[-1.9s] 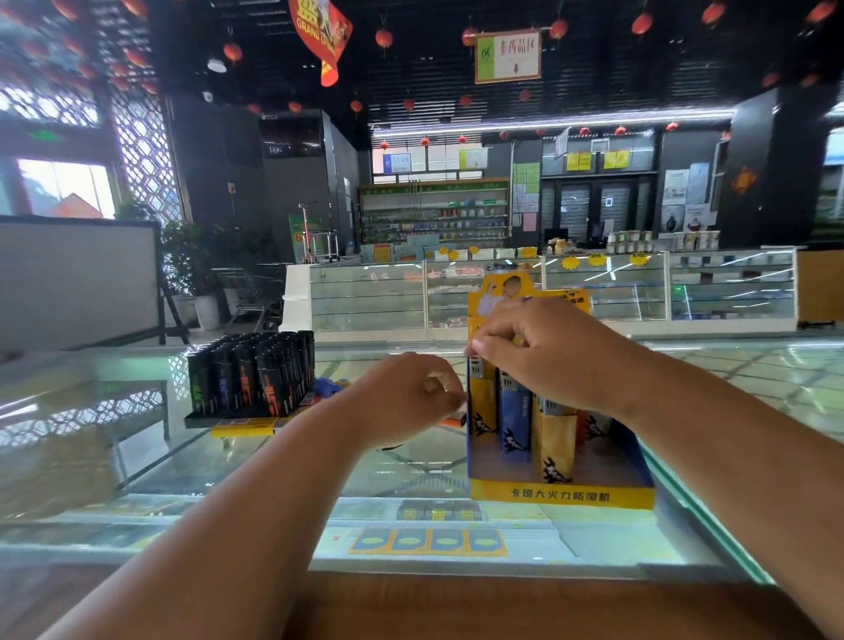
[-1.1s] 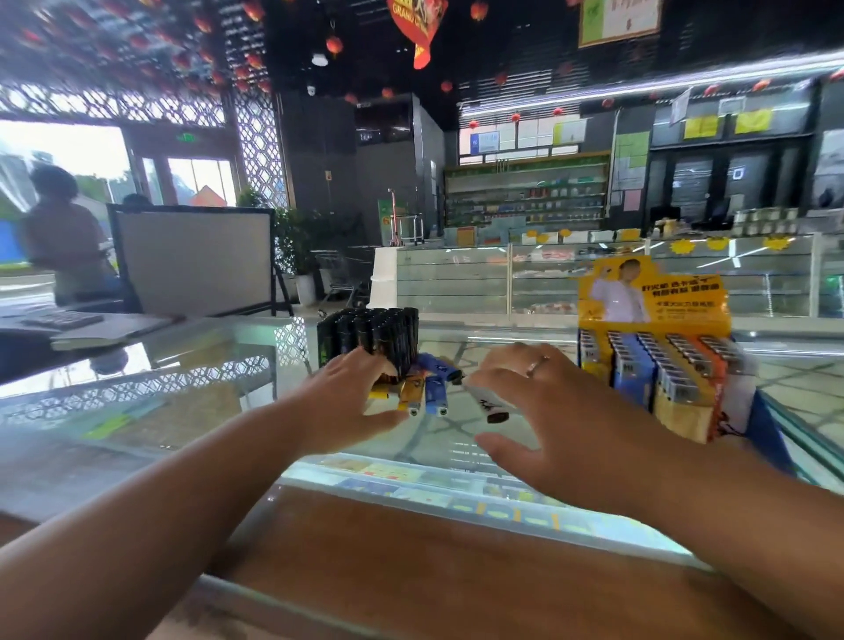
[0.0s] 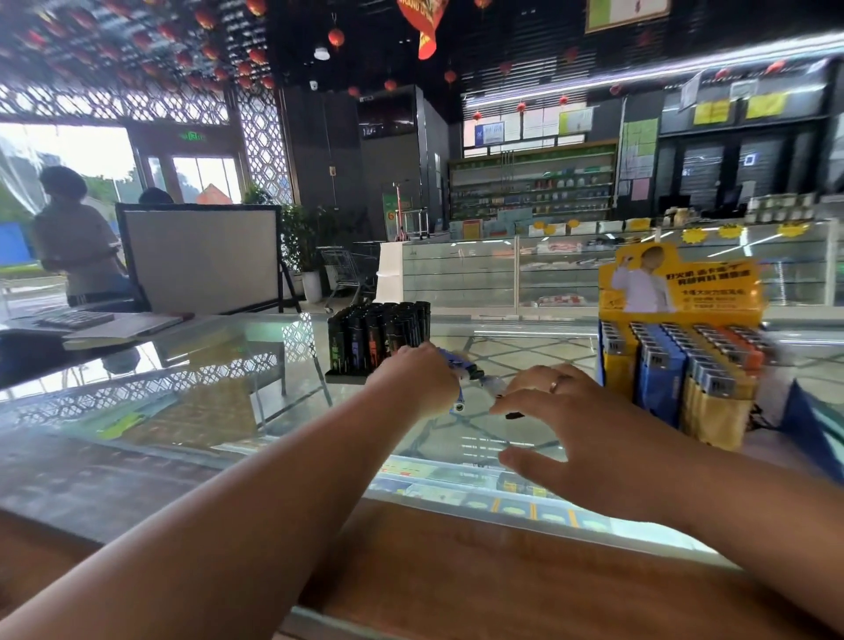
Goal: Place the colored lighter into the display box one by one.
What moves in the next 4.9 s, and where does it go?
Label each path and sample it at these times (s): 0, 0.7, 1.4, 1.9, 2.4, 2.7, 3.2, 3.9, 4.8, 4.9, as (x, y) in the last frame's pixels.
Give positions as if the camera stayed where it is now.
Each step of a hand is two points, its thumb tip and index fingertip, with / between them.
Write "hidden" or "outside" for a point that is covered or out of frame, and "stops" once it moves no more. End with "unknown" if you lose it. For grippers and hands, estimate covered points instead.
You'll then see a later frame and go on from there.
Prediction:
blue lighter: (459, 393) (455, 385) (508, 389) (517, 368) (518, 359) (536, 381) (577, 322) (647, 353) (663, 406) (663, 405)
yellow lighter: (434, 382) (448, 371) (492, 373) (473, 361) (445, 350) (462, 360) (476, 345) (576, 343) (577, 362) (578, 360)
yellow lighter: hidden hidden hidden hidden (440, 338) (460, 347) (475, 338) (578, 333) (581, 361) (582, 360)
left hand: (447, 366)/(436, 358) (448, 408)/(448, 375) (533, 411)/(497, 402) (531, 401)/(480, 394) (493, 339)/(489, 357) (513, 365)/(510, 362) (525, 353)/(501, 361) (614, 356)/(571, 364) (624, 381)/(585, 386) (625, 377)/(583, 387)
right hand: (490, 451)/(471, 399) (495, 453)/(473, 405) (515, 380)/(513, 357) (544, 344)/(532, 334) (536, 370)/(529, 356) (520, 385)/(527, 378) (561, 335)/(536, 271) (618, 331)/(640, 302) (628, 370)/(653, 358) (629, 364)/(658, 360)

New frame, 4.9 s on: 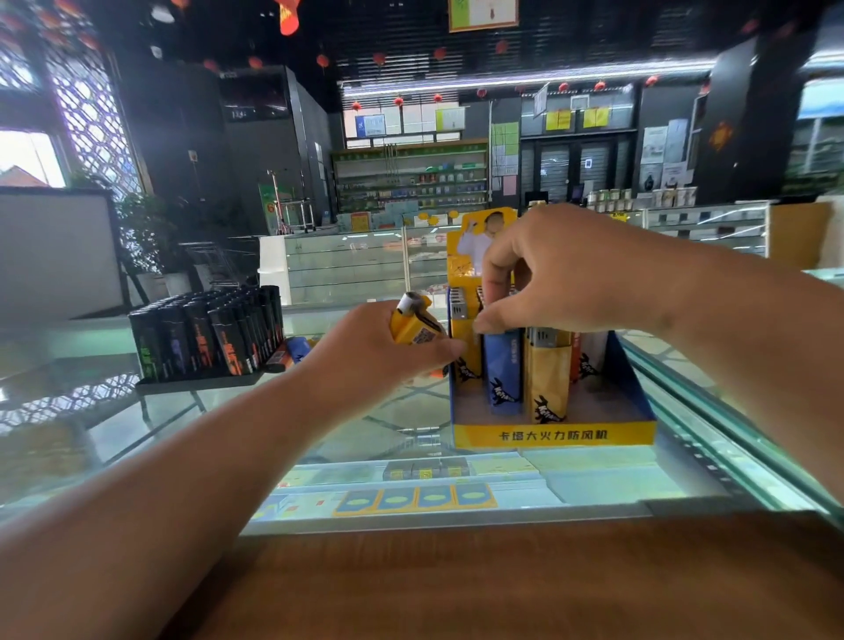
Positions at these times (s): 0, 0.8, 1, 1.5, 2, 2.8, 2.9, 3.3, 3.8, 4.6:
yellow lighter: (421, 329) (396, 325) (394, 321) (410, 301) (442, 263) (465, 291) (468, 290) (467, 322) (467, 349) (466, 356)
yellow lighter: (402, 321) (360, 284) (354, 279) (352, 272) (353, 287) (396, 314) (398, 316) (393, 339) (389, 363) (397, 347)
left hand: (468, 341)/(432, 358) (433, 239)/(435, 311) (424, 250)/(427, 311) (404, 233)/(434, 282) (422, 245)/(422, 295) (465, 314)/(452, 320) (461, 316)/(452, 328) (440, 301)/(438, 348) (427, 287)/(439, 341) (395, 242)/(442, 345)
right hand: (465, 325)/(492, 317) (419, 337)/(450, 335) (404, 364)/(448, 334) (397, 332)/(450, 333) (455, 251)/(464, 247) (456, 251)/(462, 231) (458, 253)/(459, 231) (447, 294)/(443, 272) (443, 312)/(443, 302) (415, 293)/(422, 301)

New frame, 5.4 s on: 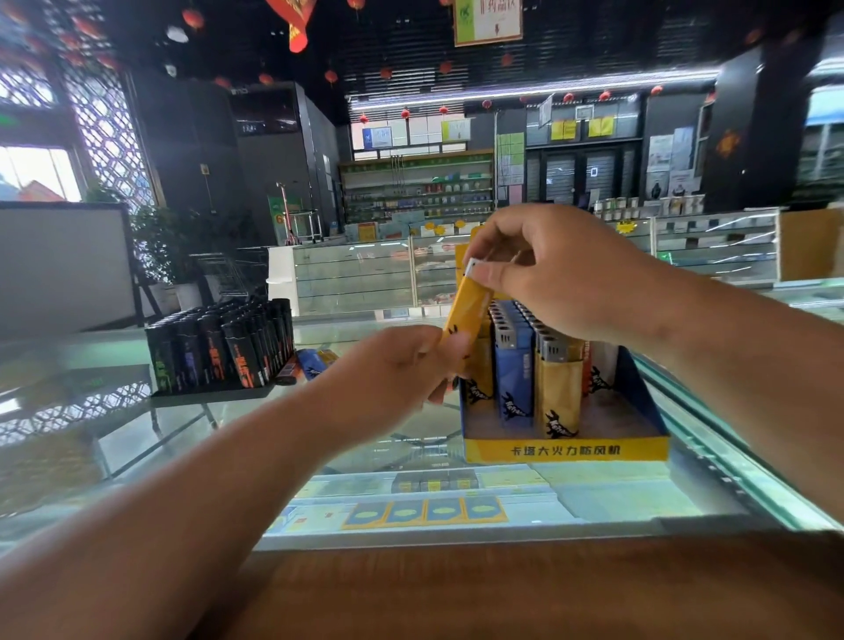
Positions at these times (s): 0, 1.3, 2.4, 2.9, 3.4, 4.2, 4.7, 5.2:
yellow lighter: (466, 313) (484, 365) (469, 352) stops
yellow lighter: hidden hidden hidden hidden (294, 375) (322, 350) (339, 336) (461, 272)
blue lighter: hidden (305, 363) (305, 363) (305, 363) hidden hidden (322, 345) (436, 278)
left hand: (471, 335)/(459, 386) (473, 376)/(447, 395) (347, 386)/(338, 340) (358, 371)/(352, 360) (335, 417)/(340, 389) (328, 409)/(302, 361) (357, 371)/(349, 347) (483, 304)/(462, 275)
right hand: (464, 264)/(466, 270) (458, 319)/(452, 317) (342, 419)/(335, 357) (333, 426)/(326, 372) (337, 429)/(327, 373) (333, 427)/(322, 377) (343, 396)/(327, 343) (465, 224)/(465, 231)

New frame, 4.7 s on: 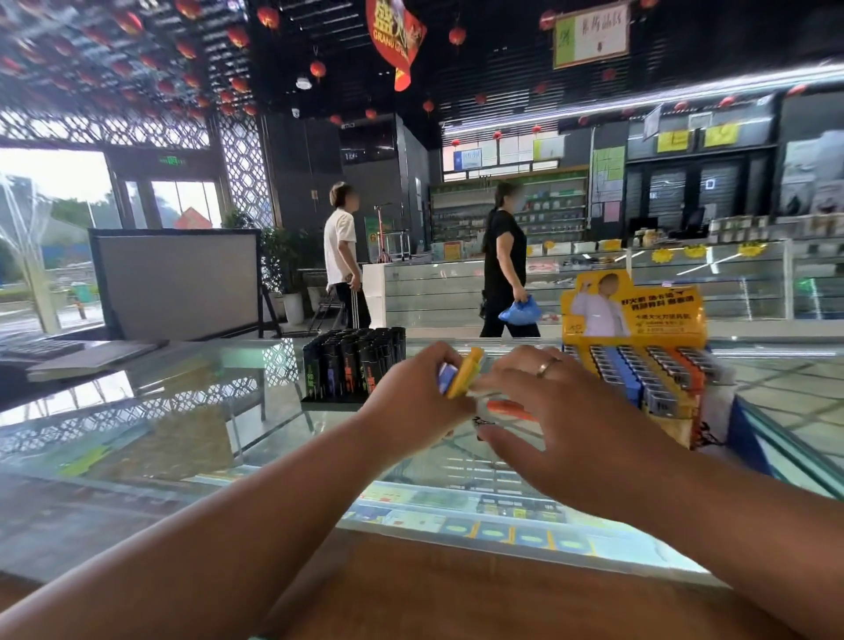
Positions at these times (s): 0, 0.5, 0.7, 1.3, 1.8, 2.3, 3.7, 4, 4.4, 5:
yellow lighter: (464, 373) (580, 333) (572, 347) (584, 352) (594, 386) (597, 422) (606, 442) stops
orange lighter: hidden hidden hidden hidden hidden (556, 401) (577, 383) (582, 369) (585, 357) (681, 354)
blue lighter: (447, 379) (550, 332) (543, 344) (540, 361) (551, 375) (537, 390) (541, 368) (539, 368) (540, 362) (580, 377)
left hand: (473, 402)/(468, 382) (592, 356)/(573, 329) (589, 363)/(570, 340) (614, 376)/(573, 356) (618, 403)/(577, 383) (580, 426)/(568, 398) (592, 391)/(562, 362) (592, 375)/(575, 374) (595, 369)/(577, 364) (647, 389)/(624, 352)
right hand: (474, 426)/(459, 381) (582, 292)/(579, 294) (569, 313)/(568, 318) (595, 304)/(588, 308) (570, 347)/(573, 332) (570, 386)/(576, 367) (565, 359)/(575, 372) (581, 343)/(591, 357) (570, 329)/(578, 338) (690, 291)/(669, 292)

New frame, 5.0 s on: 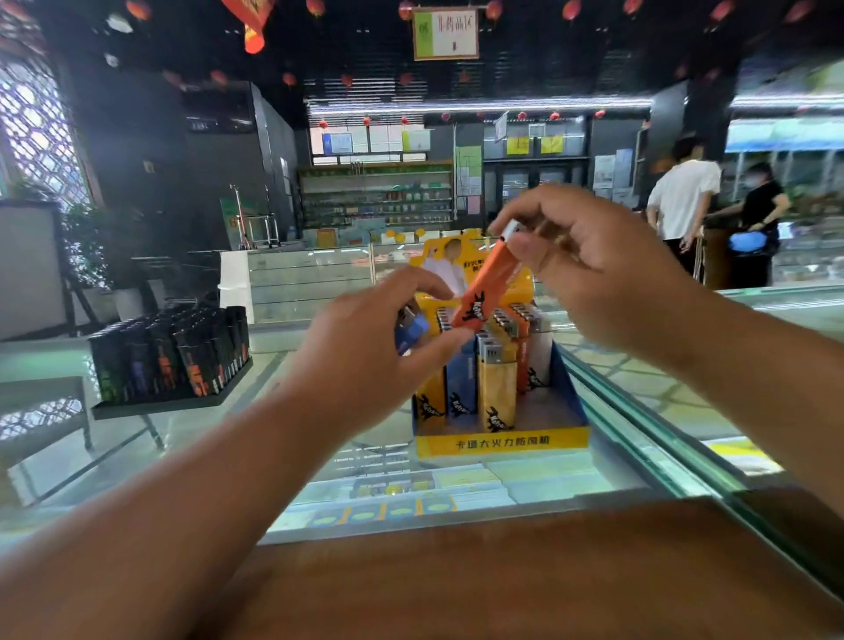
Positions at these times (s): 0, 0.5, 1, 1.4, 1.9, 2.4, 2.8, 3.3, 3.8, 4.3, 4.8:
orange lighter: (487, 282) (540, 340) (527, 362) (523, 368) (529, 357) stops
blue lighter: (410, 330) (447, 369) (441, 367) (431, 356) (391, 352) (461, 335) (463, 309) (437, 341) (455, 378) (459, 386) (462, 381)
left hand: (474, 336)/(454, 301) (493, 379)/(473, 360) (490, 382)/(474, 367) (487, 354)/(446, 367) (440, 273)/(409, 319) (462, 292)/(434, 316) (446, 297)/(450, 284) (452, 306)/(443, 287) (472, 360)/(461, 332) (479, 367)/(464, 332) (471, 352)/(457, 324)
right hand: (507, 236)/(489, 237) (546, 289)/(529, 283) (514, 329)/(506, 306) (510, 337)/(508, 328) (512, 320)/(504, 321) (478, 359)/(487, 344) (486, 341)/(479, 336) (481, 366)/(476, 336) stops

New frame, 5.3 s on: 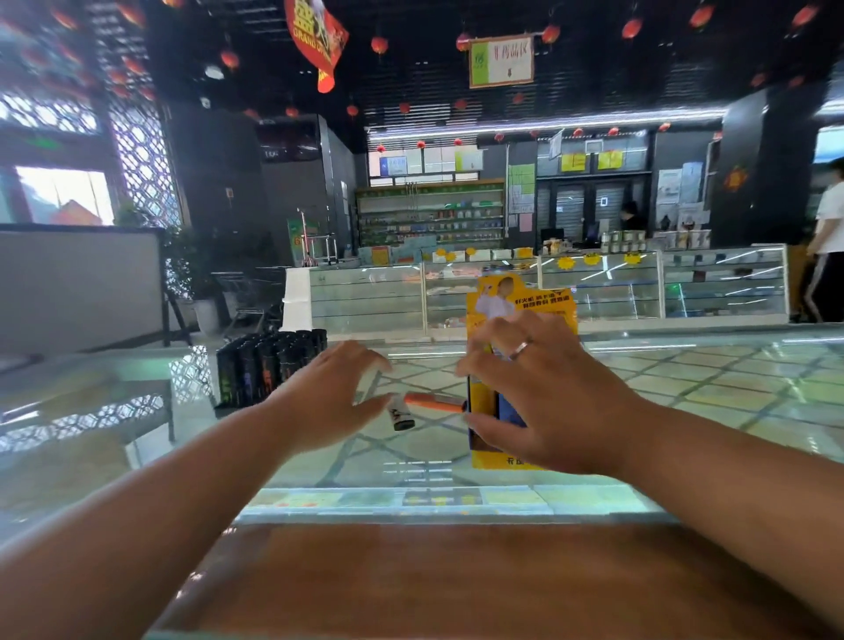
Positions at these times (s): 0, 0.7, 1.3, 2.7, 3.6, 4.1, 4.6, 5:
orange lighter: (434, 402) (434, 402) (429, 398) (553, 335) (592, 372) (574, 401) stops
white lighter: (400, 413) hidden hidden hidden hidden hidden hidden (485, 376)
left hand: (389, 398)/(393, 366) (434, 422)/(428, 401) (432, 399)/(390, 419) (526, 288)/(489, 354) (505, 322)/(476, 376) (500, 318)/(474, 372) (492, 306)/(472, 368) (467, 282)/(471, 343)
right hand: (464, 418)/(464, 375) (433, 403)/(450, 373) (440, 392)/(457, 379) (548, 352)/(547, 297) (579, 362)/(587, 325) (560, 392)/(559, 363) (558, 383)/(546, 364) (523, 416)/(517, 385)

